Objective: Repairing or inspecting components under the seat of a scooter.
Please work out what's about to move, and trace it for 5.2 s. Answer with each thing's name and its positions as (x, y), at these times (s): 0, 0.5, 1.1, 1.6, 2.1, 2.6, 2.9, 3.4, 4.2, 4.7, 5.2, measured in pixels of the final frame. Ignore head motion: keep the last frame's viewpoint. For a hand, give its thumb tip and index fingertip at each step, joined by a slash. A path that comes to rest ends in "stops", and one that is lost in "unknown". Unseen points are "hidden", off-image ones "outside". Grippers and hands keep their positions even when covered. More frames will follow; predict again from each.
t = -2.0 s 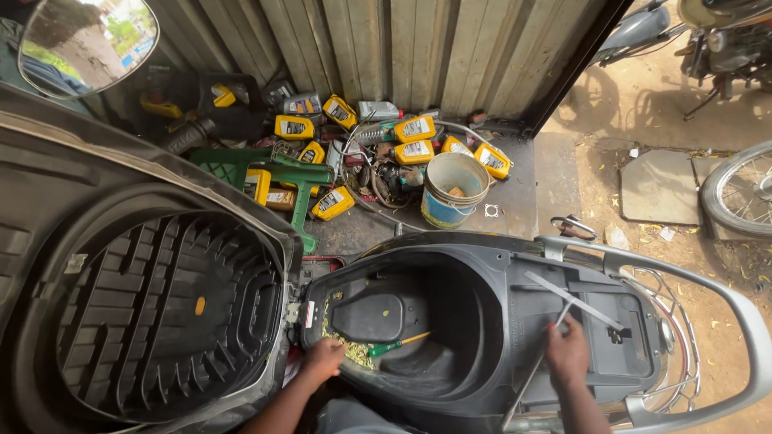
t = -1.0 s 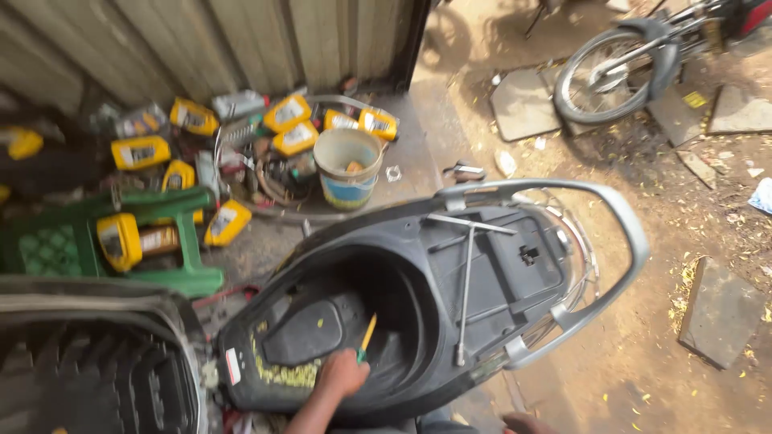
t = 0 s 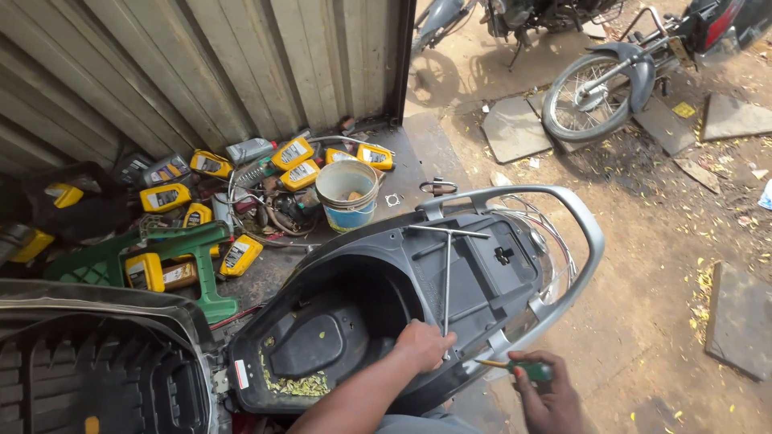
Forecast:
green-handled screwdriver: (514, 366) (475, 371) (471, 372) (463, 367) (453, 362) (444, 357) (449, 360) (446, 368) hidden hidden (478, 370)
left hand: (440, 357)/(446, 343) (434, 357)/(438, 336) (410, 347)/(408, 331) (454, 407)/(457, 393) (467, 395)/(461, 384) (461, 364)/(454, 355) (463, 372)/(455, 359) (455, 376)/(450, 360) (455, 378)/(454, 366) (452, 373)/(450, 363) (442, 377)/(444, 359)
right hand: (519, 371)/(527, 358) (476, 378)/(484, 366) (467, 379)/(473, 364) (437, 393)/(435, 366) (437, 380)/(437, 371) (454, 384)/(454, 352) (438, 371)/(461, 361) (444, 389)/(457, 375) (450, 374)/(457, 369) (445, 371)/(449, 363) (478, 378)/(494, 370)

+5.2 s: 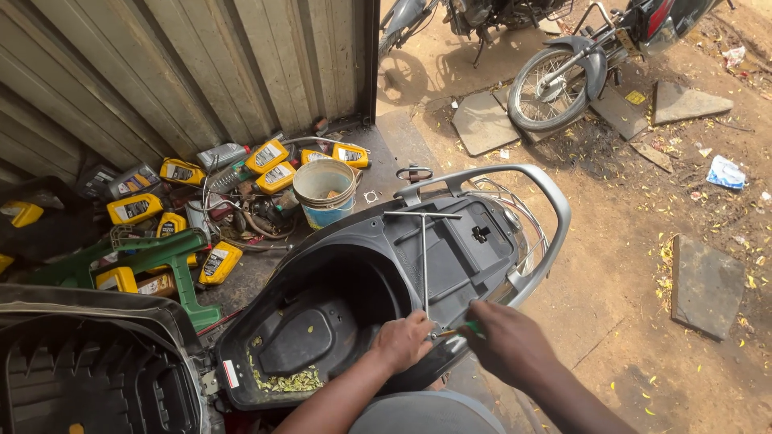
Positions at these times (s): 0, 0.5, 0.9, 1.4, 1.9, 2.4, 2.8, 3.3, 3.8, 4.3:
metal T-handle socket wrench: (425, 251) (425, 251) (425, 251) (425, 251) (425, 251) (425, 251) (424, 243) (431, 190) (296, 283) (244, 293)
green-handled screwdriver: (461, 330) (525, 360) (523, 353) (535, 353) (499, 343) (408, 357) (346, 304) stops
left hand: (430, 346)/(430, 329) (434, 334)/(434, 333) (430, 343)/(432, 335) (430, 349)/(437, 334) (340, 367)/(336, 376) (298, 389)/(295, 395) outside outside outside outside
right hand: (461, 336)/(475, 327) (534, 360)/(546, 354) (538, 352)/(545, 345) (550, 344)/(558, 342) (519, 339)/(520, 336) (403, 370)/(404, 363) (406, 298)/(425, 281) (417, 212)/(415, 220) (269, 298)/(274, 303) (237, 310)/(240, 313)

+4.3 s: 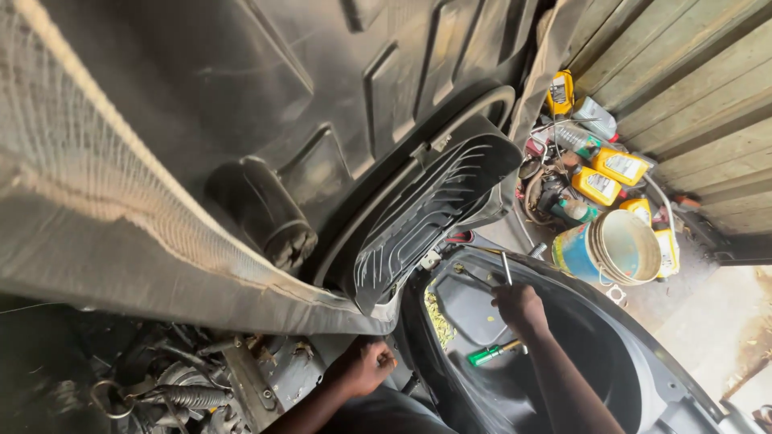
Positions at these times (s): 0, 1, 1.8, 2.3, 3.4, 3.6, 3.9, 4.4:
metal T-handle socket wrench: (509, 283) (497, 303) (492, 271) (496, 276) (501, 268) (491, 275) (490, 279) (489, 268)
left hand: (394, 365)/(388, 362) (465, 260)/(497, 233) (493, 287)/(484, 257) (490, 278)/(487, 276) (485, 278)/(485, 272) (486, 276)/(484, 272) (487, 278)/(484, 276) (492, 275)/(488, 272)
right hand: (502, 294)/(494, 292) (466, 274)/(471, 263) (488, 255)/(503, 240) (508, 292)/(502, 280) (492, 287)/(479, 266) (508, 293)/(506, 295) (516, 298)/(513, 294) (495, 276)/(493, 260)

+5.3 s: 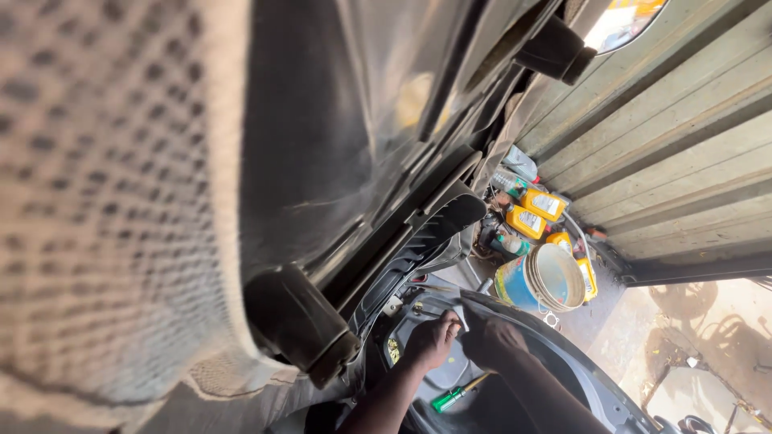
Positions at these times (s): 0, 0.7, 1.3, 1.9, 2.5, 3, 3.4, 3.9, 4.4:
metal T-handle socket wrench: (460, 318) (492, 378) (453, 337) (471, 384) (450, 361) (432, 337) (448, 384) (446, 342) (461, 355)
left hand: (458, 325)/(455, 322) (448, 329)/(448, 319) (375, 404)/(373, 403) (385, 405)/(381, 403) (391, 402)/(387, 398) (430, 382)/(451, 349) (438, 354)/(435, 339) (452, 367)/(432, 333) (445, 342)/(440, 339)
right hand: (469, 336)/(467, 313) (485, 328)/(493, 305) (476, 373)/(484, 356) (476, 380)/(459, 393) (450, 374)/(455, 380) (419, 378)/(405, 356) (421, 360)/(416, 348) (467, 350)/(483, 305) (461, 373)/(462, 361)

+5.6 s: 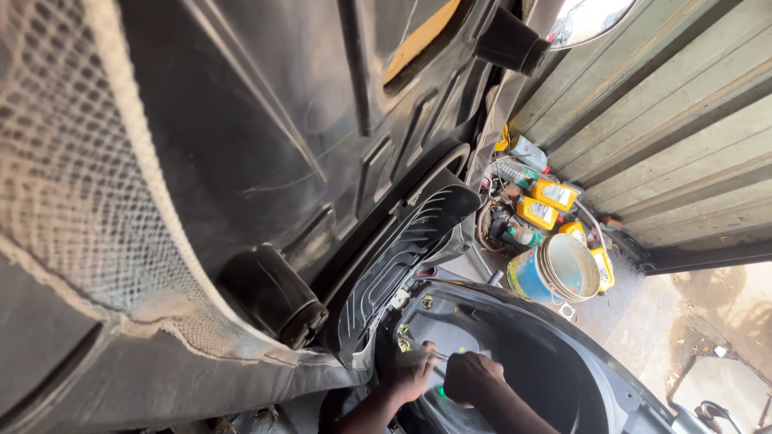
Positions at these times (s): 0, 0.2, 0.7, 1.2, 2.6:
right hand: (460, 391)/(458, 385) (451, 382)/(434, 352) (474, 403)/(468, 389) (465, 385)/(468, 384) (488, 399)/(487, 401)

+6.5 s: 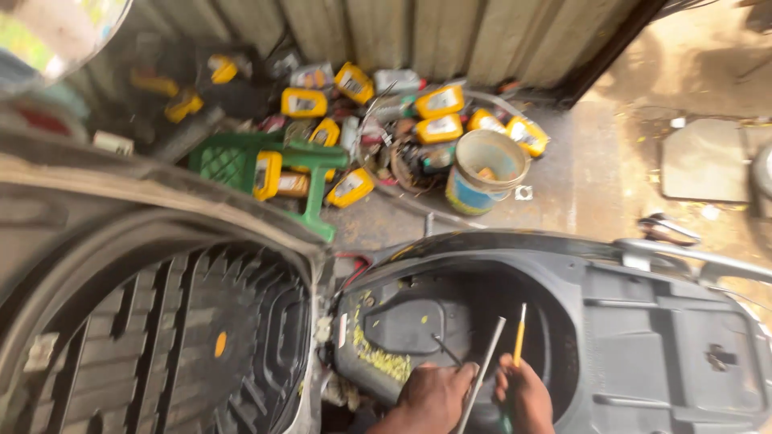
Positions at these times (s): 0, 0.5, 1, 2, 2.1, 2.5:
metal T-handle socket wrench: (473, 374) (493, 366) (513, 358) stops
green-handled screwdriver: (514, 368) (479, 380) (439, 394) (360, 355) stops

